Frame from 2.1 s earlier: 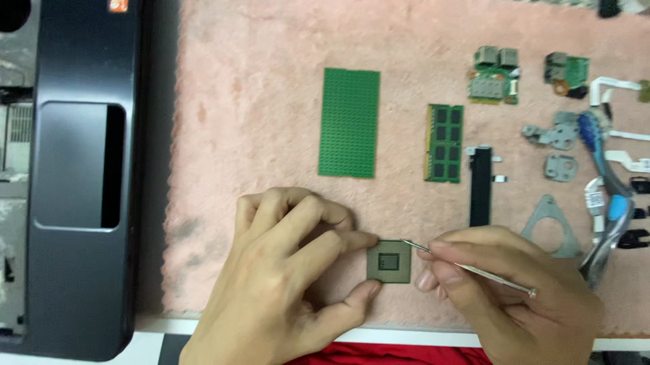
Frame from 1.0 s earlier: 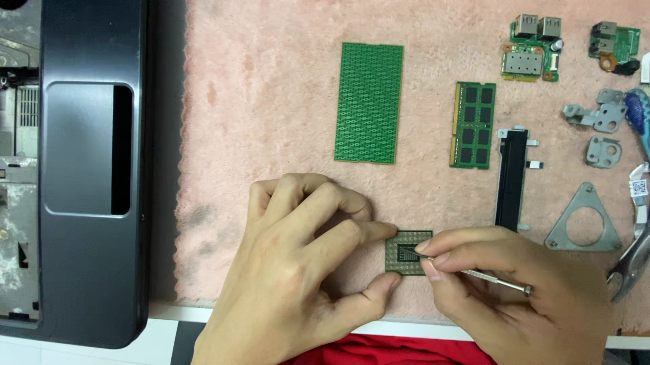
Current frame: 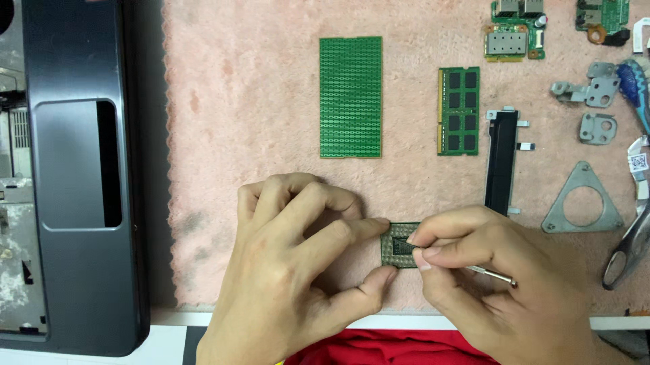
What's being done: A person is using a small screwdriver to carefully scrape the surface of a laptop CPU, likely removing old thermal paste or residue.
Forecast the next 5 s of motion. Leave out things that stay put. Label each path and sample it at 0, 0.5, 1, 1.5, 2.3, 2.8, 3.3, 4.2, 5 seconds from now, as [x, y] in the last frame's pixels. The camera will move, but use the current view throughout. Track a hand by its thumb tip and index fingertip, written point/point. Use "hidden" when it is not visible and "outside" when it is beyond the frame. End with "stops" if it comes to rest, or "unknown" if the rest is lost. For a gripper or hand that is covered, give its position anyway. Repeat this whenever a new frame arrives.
right hand: [423, 251]/[431, 260] [427, 254]/[438, 260] [424, 246]/[446, 257] [422, 248]/[440, 258] stops

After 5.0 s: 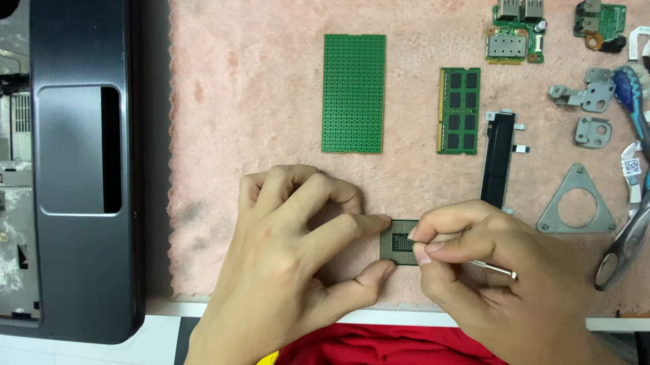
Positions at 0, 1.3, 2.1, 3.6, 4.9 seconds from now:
left hand: [397, 268]/[383, 224] [399, 267]/[383, 230] [399, 269]/[387, 228] [406, 277]/[372, 237] [396, 270]/[384, 231]
right hand: [420, 250]/[436, 258] [428, 244]/[449, 257] stops

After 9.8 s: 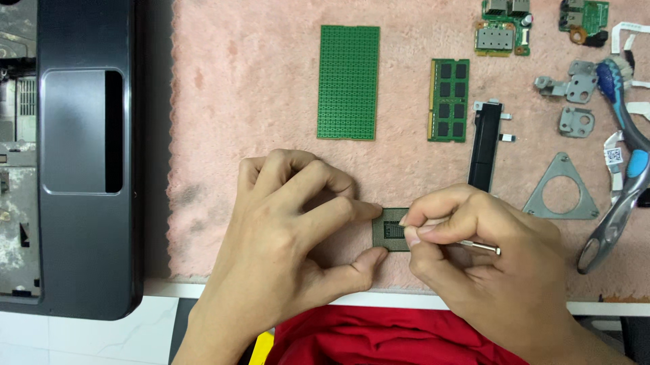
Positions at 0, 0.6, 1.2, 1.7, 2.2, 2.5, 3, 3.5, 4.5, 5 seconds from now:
small silver screwdriver: [452, 238] [453, 239] [459, 237] [457, 240] [463, 240] [462, 240] [464, 239] stops
right hand: [412, 231]/[435, 243] [414, 234]/[436, 243] [420, 231]/[443, 241] [420, 232]/[440, 245] [423, 232]/[446, 242] [423, 231]/[446, 242] [424, 229]/[449, 241] [423, 229]/[445, 243] [427, 231]/[450, 242] [424, 228]/[451, 241]

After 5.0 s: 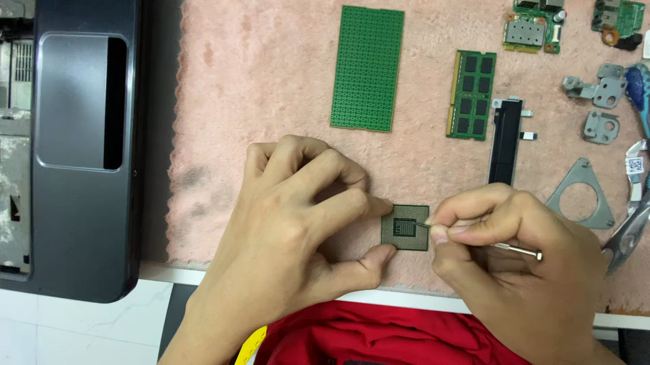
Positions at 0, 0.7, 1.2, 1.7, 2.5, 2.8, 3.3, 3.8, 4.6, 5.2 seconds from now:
small silver screwdriver: [480, 241] [475, 238] [474, 239] [477, 239] [478, 239] [480, 240] [509, 238] [494, 227] [474, 244] [466, 246]
left hand: [395, 249]/[381, 213] [393, 248]/[379, 213] [398, 249]/[387, 210] [398, 246]/[381, 214] [397, 247]/[382, 213] [398, 249]/[385, 212] [411, 257]/[362, 213] [374, 254]/[408, 191] [380, 247]/[398, 177] [396, 252]/[383, 197]
right hand: [435, 226]/[464, 241] [434, 225]/[457, 242] [433, 232]/[457, 243] [437, 228]/[460, 242] [438, 228]/[462, 243] [438, 229]/[463, 240] [465, 221]/[494, 238] [455, 217]/[476, 226] [435, 231]/[447, 243] [423, 238]/[446, 248]

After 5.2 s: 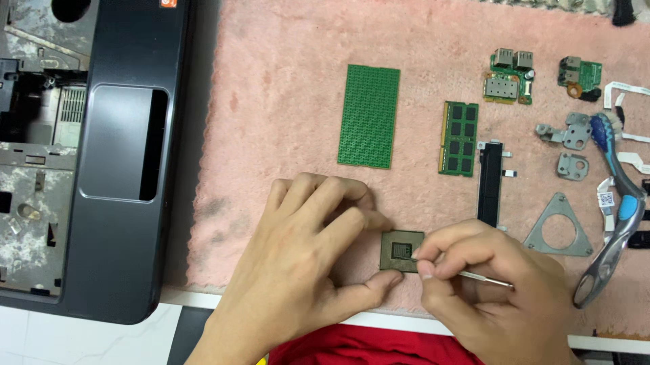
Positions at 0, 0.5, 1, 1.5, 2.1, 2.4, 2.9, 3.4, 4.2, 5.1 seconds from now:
right hand: [421, 265]/[441, 274] [415, 261]/[432, 275] [417, 262]/[442, 275] [418, 262]/[442, 276] [419, 262]/[448, 283] [419, 261]/[450, 284] [422, 263]/[458, 287] [424, 264]/[460, 287] [429, 265]/[466, 285] [415, 264]/[450, 282]

